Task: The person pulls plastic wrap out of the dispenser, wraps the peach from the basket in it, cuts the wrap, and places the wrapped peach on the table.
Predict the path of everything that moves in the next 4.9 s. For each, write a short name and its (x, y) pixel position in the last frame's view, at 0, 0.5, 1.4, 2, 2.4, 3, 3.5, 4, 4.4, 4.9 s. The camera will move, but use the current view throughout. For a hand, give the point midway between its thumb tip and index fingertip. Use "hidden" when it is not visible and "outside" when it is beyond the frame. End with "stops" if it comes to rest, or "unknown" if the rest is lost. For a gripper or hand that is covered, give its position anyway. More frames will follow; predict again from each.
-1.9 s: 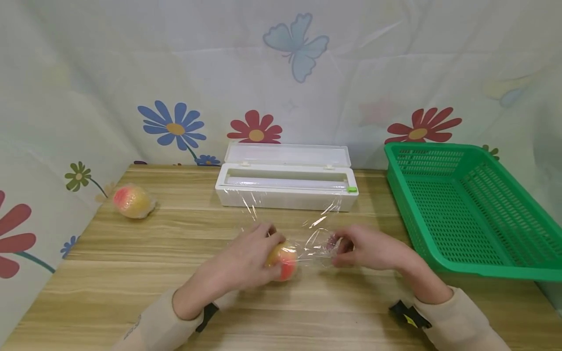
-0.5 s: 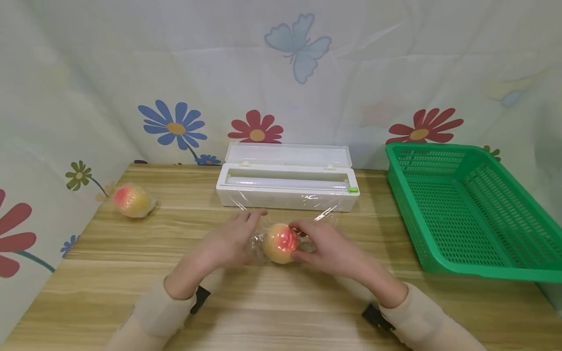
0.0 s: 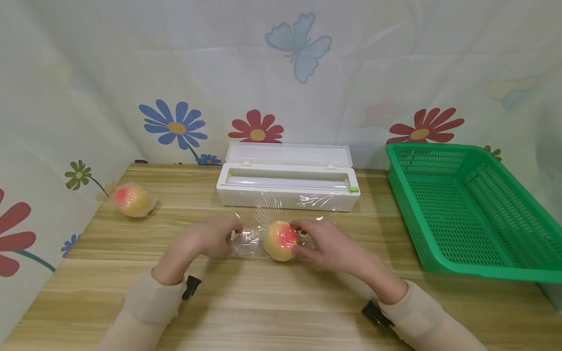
yellow and red peach: (280, 241) (279, 238) (286, 235) (286, 230) (285, 226) (281, 220) stops
clear plastic wrap sheet: (268, 232) (267, 227) (302, 232) (303, 229) (302, 224) (301, 222) (300, 218) stops
left hand: (238, 243) (249, 228) (292, 234) (292, 228) (291, 218) (289, 221) (286, 221) stops
right hand: (294, 236) (293, 231) (314, 201) (354, 190) (351, 189) (350, 189) (348, 191) (344, 188) (341, 190) (342, 193)

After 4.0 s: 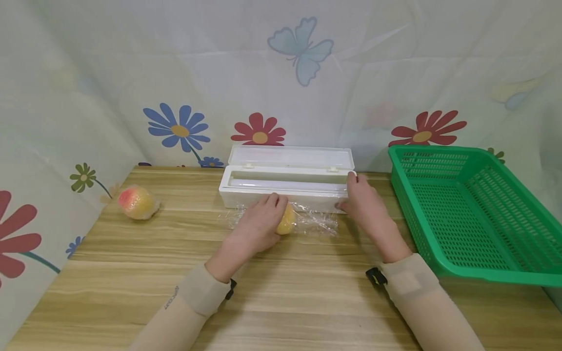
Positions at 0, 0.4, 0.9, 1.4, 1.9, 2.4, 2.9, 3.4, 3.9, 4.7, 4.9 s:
yellow and red peach: (284, 219) (284, 221) (284, 223) (282, 221) (282, 229) (281, 240) (281, 249) (283, 265) (287, 285) (292, 281) (292, 279)
clear plastic wrap sheet: (302, 220) (303, 219) (303, 218) (304, 214) (305, 220) (304, 229) (306, 236) (307, 249) (309, 263) (297, 245) (298, 245)
left hand: (287, 219) (286, 220) (286, 222) (285, 221) (285, 228) (284, 239) (283, 248) (285, 264) (289, 282) (299, 274) (299, 274)

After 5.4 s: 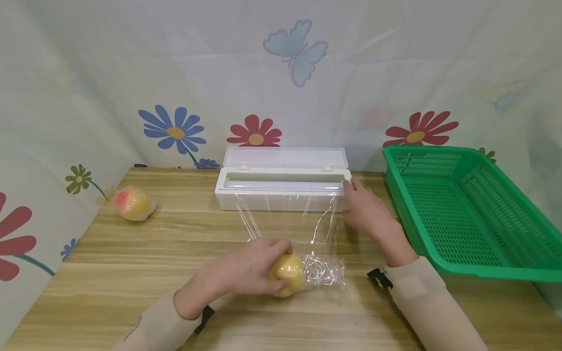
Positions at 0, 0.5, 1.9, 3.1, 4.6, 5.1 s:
yellow and red peach: (287, 274) (288, 270) (287, 259) (284, 242) (286, 224) (287, 224)
clear plastic wrap sheet: (292, 242) (292, 237) (288, 239) (269, 235) (294, 223) (304, 226)
left hand: (292, 269) (296, 261) (281, 254) (249, 238) (289, 225) (293, 219)
right hand: (349, 194) (314, 253) (319, 258) (295, 242) (297, 223) (341, 183)

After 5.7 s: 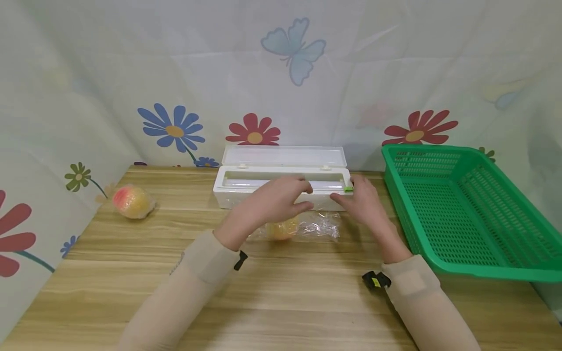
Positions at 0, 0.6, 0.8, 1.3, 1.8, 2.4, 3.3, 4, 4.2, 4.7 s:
small green slide cutter: (349, 189) (349, 189) (349, 189) (351, 189) (352, 190) (347, 190) (322, 189) (301, 188) (293, 187) (280, 187)
left hand: (315, 201) (336, 189) (339, 190) (347, 186) (349, 186) (342, 185) (323, 183) (301, 186) (293, 185) (281, 186)

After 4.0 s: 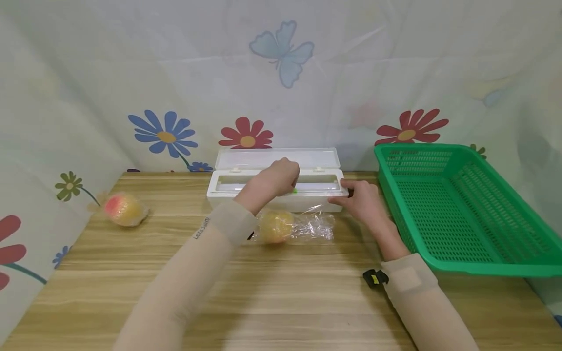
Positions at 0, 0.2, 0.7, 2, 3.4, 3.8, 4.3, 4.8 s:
clear plastic wrap sheet: (296, 225) (296, 225) (296, 225) (296, 225) (296, 225) (291, 221) (292, 218) (285, 221)
small green slide cutter: (294, 190) (287, 190) (274, 190) (241, 191) (212, 192) stops
left hand: (295, 188) (286, 187) (274, 189) (245, 192) (266, 208) (283, 218) stops
right hand: (337, 190) (337, 189) (337, 190) (339, 189) (338, 189) (337, 190) (337, 186) (303, 213)

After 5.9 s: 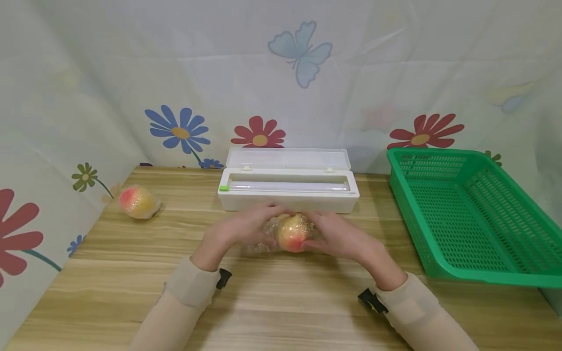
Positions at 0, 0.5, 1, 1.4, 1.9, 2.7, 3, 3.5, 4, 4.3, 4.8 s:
yellow and red peach: (293, 233) (294, 232) (295, 231) (298, 230) (299, 216) (298, 209) (297, 206) (296, 206) (293, 209) stops
clear plastic wrap sheet: (279, 234) (278, 234) (278, 232) (281, 229) (285, 212) (292, 200) (291, 198) (295, 199) (294, 205) stops
left hand: (292, 230) (272, 228) (260, 226) (263, 216) (275, 222) (287, 193) (288, 191) (290, 185) (289, 189) stops
right hand: (302, 230) (302, 230) (304, 229) (307, 227) (308, 216) (305, 208) (306, 207) (305, 207) (301, 209) stops

